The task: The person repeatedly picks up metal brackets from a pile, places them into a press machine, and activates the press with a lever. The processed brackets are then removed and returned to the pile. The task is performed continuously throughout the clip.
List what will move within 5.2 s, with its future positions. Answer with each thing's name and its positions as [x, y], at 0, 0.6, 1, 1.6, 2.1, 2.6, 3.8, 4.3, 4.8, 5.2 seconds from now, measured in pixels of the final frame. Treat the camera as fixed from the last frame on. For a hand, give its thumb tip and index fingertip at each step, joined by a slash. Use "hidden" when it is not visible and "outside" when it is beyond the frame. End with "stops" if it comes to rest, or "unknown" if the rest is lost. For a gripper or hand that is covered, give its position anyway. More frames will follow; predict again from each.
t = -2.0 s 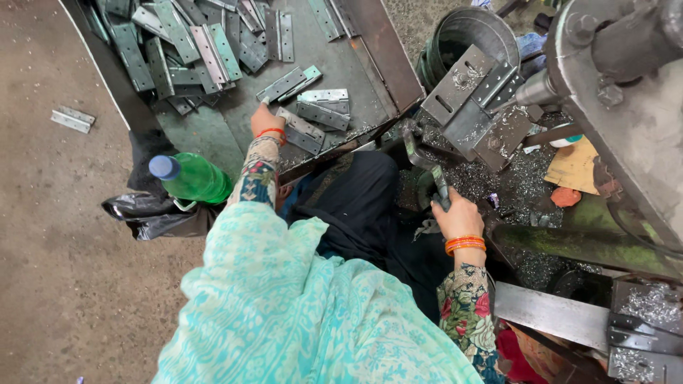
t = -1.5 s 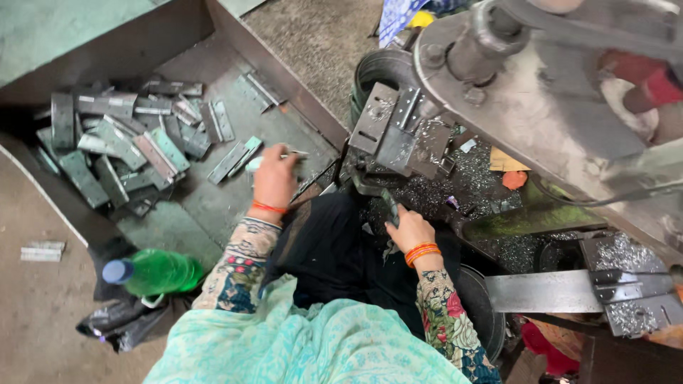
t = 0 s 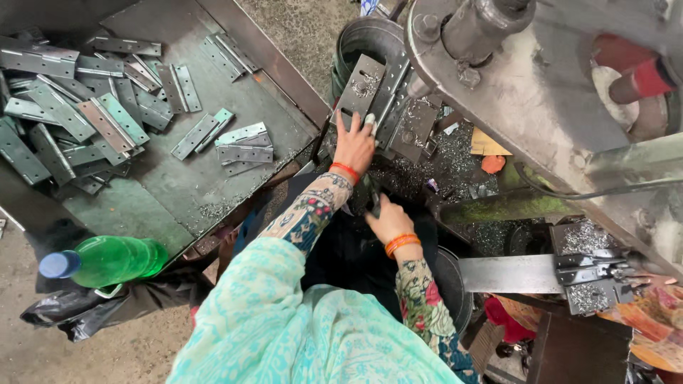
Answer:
bent metal press lever: [374, 198] [365, 208] [370, 205] [376, 198] [364, 212] [375, 199] [373, 191] [366, 209] [376, 199] [365, 212]
steel hinge bracket: [379, 115] [387, 101] [392, 98] [393, 90] [403, 82] [382, 130] [386, 132] [381, 120] [387, 114] [388, 106]
left hand: [372, 142]/[370, 126] [377, 133]/[374, 125] [378, 130]/[377, 125] [383, 123]/[378, 115] [388, 114]/[385, 105] [364, 163]/[362, 155] [373, 162]/[366, 142] [363, 149]/[363, 145] [378, 134]/[376, 119] [377, 133]/[373, 129]
right hand: [366, 217]/[381, 201] [356, 227]/[375, 207] [359, 228]/[376, 204] [369, 214]/[383, 196] [357, 227]/[374, 210] [366, 213]/[381, 197] [382, 164]/[382, 146] [355, 232]/[376, 207] [368, 217]/[382, 197] [356, 231]/[373, 211]

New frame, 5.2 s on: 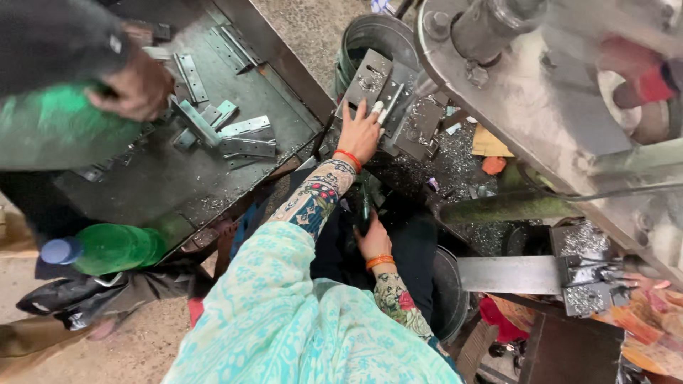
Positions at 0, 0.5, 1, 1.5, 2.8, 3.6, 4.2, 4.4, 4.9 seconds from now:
bent metal press lever: [364, 211] [366, 210] [375, 199] [367, 216] [376, 193] [380, 193] [370, 207] [376, 198] [368, 218]
steel hinge bracket: [391, 105] [397, 90] [398, 89] [404, 86] [402, 78] [402, 78] [402, 78] [402, 78] hidden
steel hinge bracket: hidden hidden hidden [202, 196] [206, 174] [384, 121] [388, 114] stops
left hand: [379, 132]/[374, 127] [390, 122]/[385, 119] [387, 124]/[383, 108] [394, 117]/[389, 109] [219, 181]/[191, 166] [376, 159]/[380, 139] [385, 142]/[381, 128] [380, 143]/[373, 134] [380, 135]/[376, 129]
right hand: [355, 229]/[372, 210] [357, 226]/[375, 205] [369, 217]/[383, 198] [359, 226]/[376, 210] [371, 211]/[383, 198] [370, 206]/[384, 192] [361, 225]/[379, 202] [369, 211]/[382, 199] [359, 227]/[377, 209]

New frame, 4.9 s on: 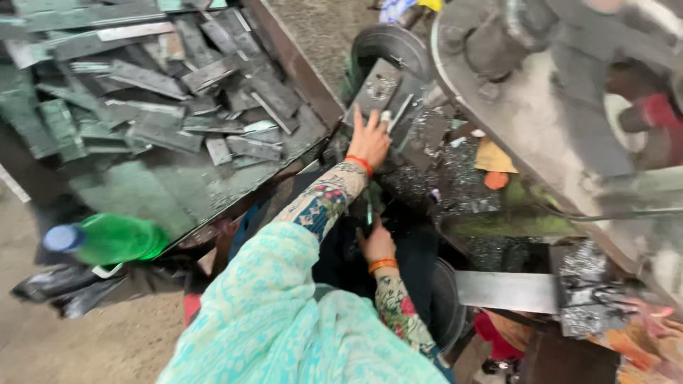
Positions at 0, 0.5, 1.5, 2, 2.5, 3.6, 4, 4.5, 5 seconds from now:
bent metal press lever: [369, 215] [377, 195] [363, 219] [377, 196] [380, 196] [379, 179] [372, 204] [364, 214] [378, 198]
steel hinge bracket: [398, 114] [398, 99] [410, 88] [396, 101] [391, 131] [386, 120] [391, 115] [391, 117] [397, 104]
left hand: [385, 133]/[382, 127] [385, 127]/[385, 123] [397, 115]/[394, 111] [381, 137]/[378, 130] [379, 153]/[381, 143] [372, 149]/[372, 139] [376, 141]/[375, 136] [375, 145]/[372, 137] [383, 128]/[381, 122]
right hand: [360, 225]/[379, 207] [371, 210]/[383, 193] [353, 227]/[372, 210] [370, 208]/[382, 195] [374, 205]/[387, 195] [377, 187]/[391, 163] [361, 220]/[378, 200] [352, 227]/[372, 208] [369, 208]/[384, 192]

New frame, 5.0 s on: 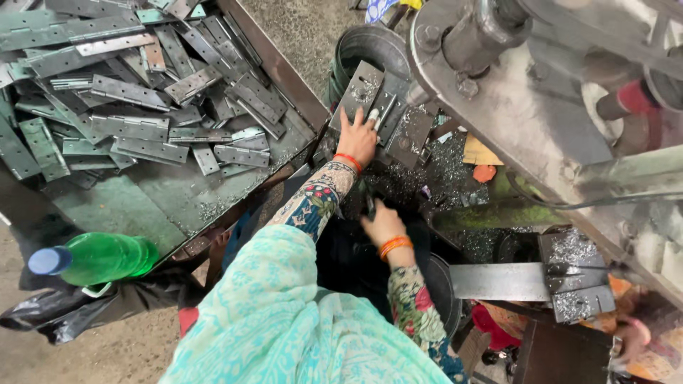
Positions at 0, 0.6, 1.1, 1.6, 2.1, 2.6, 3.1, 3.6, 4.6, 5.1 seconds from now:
bent metal press lever: [369, 206] [366, 204] [359, 212] [358, 225] [363, 203] [365, 201] [367, 202] [368, 209] [357, 224] [368, 205]
steel hinge bracket: [384, 114] [383, 109] [388, 100] [398, 96] [392, 88] stops
steel hinge bracket: [241, 156] [241, 156] [241, 156] [241, 156] [241, 156] [241, 145] [252, 144] [370, 136] [379, 123] [383, 117]
left hand: [371, 137]/[370, 132] [371, 137]/[370, 134] [377, 135]/[374, 128] [387, 123]/[384, 114] [286, 153]/[280, 143] [251, 168]/[252, 152] [248, 155]/[243, 137] [361, 133]/[360, 107] [368, 156]/[361, 144] [369, 140]/[365, 135]
right hand: [361, 217]/[375, 200] [361, 219]/[372, 203] [351, 226]/[366, 206] [350, 232]/[367, 216] [361, 219]/[374, 205] [360, 218]/[373, 203] [361, 219]/[374, 203] [359, 219]/[371, 204] [348, 234]/[367, 217] [360, 218]/[373, 201]

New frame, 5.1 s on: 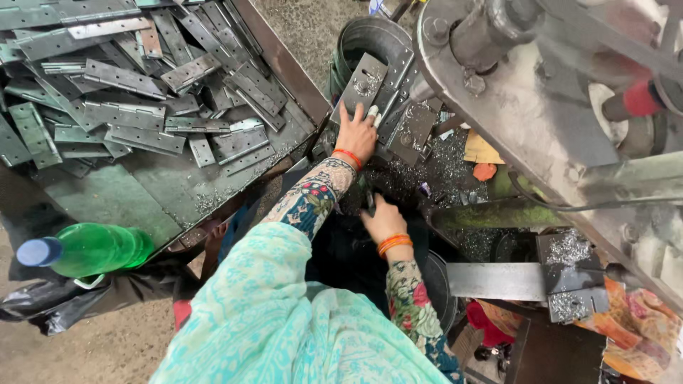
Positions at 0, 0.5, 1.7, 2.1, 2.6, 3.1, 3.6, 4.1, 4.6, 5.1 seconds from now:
bent metal press lever: [370, 201] [369, 205] [357, 216] [369, 197] [372, 197] [373, 190] [373, 190] [355, 215] [366, 204] [371, 198]
steel hinge bracket: [388, 111] [393, 104] [405, 88] [389, 92] [383, 127] [407, 142] [382, 123] [381, 118] [387, 109] [392, 99]
left hand: [374, 134]/[369, 129] [376, 130]/[374, 126] [391, 113]/[385, 103] [376, 125]/[374, 116] [364, 153]/[364, 145] [392, 130]/[390, 118] [368, 165]/[364, 148] [370, 150]/[364, 135] [370, 133]/[370, 127] [376, 128]/[376, 122]
right hand: [362, 213]/[375, 196] [359, 221]/[375, 201] [344, 223]/[362, 208] [360, 211]/[373, 200] [363, 206]/[375, 194] [412, 163]/[425, 151] [372, 170]/[379, 140] [344, 226]/[365, 207] [357, 217]/[373, 198] [362, 212]/[375, 197]

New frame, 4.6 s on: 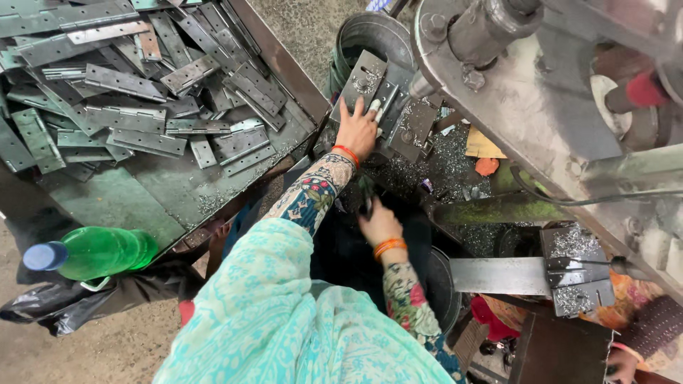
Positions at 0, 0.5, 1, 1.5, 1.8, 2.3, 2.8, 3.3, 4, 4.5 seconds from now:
bent metal press lever: [367, 203] [373, 197] [362, 212] [362, 220] [370, 205] [366, 188] [370, 194] [372, 194] [358, 216] [363, 203]
steel hinge bracket: [386, 107] [392, 96] [393, 92] [399, 86] [397, 78] stops
steel hinge bracket: [241, 142] [241, 142] [241, 142] [241, 142] [241, 142] [233, 135] [261, 125] [381, 120] [378, 118] [380, 103]
left hand: [371, 131]/[371, 125] [376, 127]/[376, 121] [384, 129]/[378, 123] [386, 119]/[385, 106] [356, 130]/[355, 111] [250, 155]/[243, 143] [270, 130]/[255, 108] [374, 141]/[368, 129] [367, 149]/[364, 135] [374, 128]/[369, 118]
right hand: [358, 216]/[375, 197] [363, 211]/[377, 196] [352, 223]/[369, 207] [350, 228]/[368, 212] [359, 220]/[375, 204] [361, 204]/[375, 188] [363, 207]/[375, 192] [363, 206]/[377, 193] [349, 227]/[366, 210] [354, 219]/[370, 205]

